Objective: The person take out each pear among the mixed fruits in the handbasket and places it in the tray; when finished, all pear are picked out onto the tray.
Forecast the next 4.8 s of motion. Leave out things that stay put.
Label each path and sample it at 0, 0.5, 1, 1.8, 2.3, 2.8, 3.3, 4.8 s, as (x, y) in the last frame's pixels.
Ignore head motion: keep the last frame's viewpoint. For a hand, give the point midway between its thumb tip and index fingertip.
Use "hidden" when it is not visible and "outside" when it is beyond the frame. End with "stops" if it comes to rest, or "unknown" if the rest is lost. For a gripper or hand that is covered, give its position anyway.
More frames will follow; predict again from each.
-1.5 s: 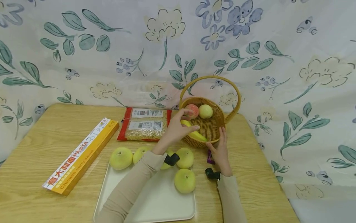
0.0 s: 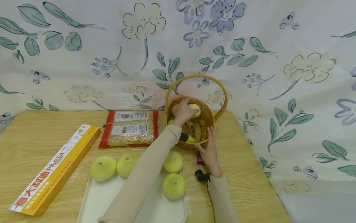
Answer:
small pale yellow-green pear: (194, 111) (195, 111) (194, 111) (197, 114) (198, 123) (198, 121) (190, 121) (151, 185)
left hand: (193, 105) (196, 107) (194, 109) (197, 114) (199, 120) (199, 121) (191, 121) (153, 184)

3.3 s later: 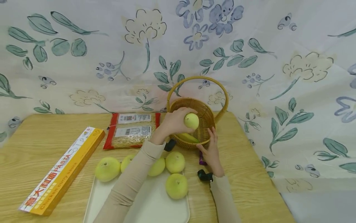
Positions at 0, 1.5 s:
small pale yellow-green pear: (191, 121) (155, 184)
left hand: (192, 121) (156, 183)

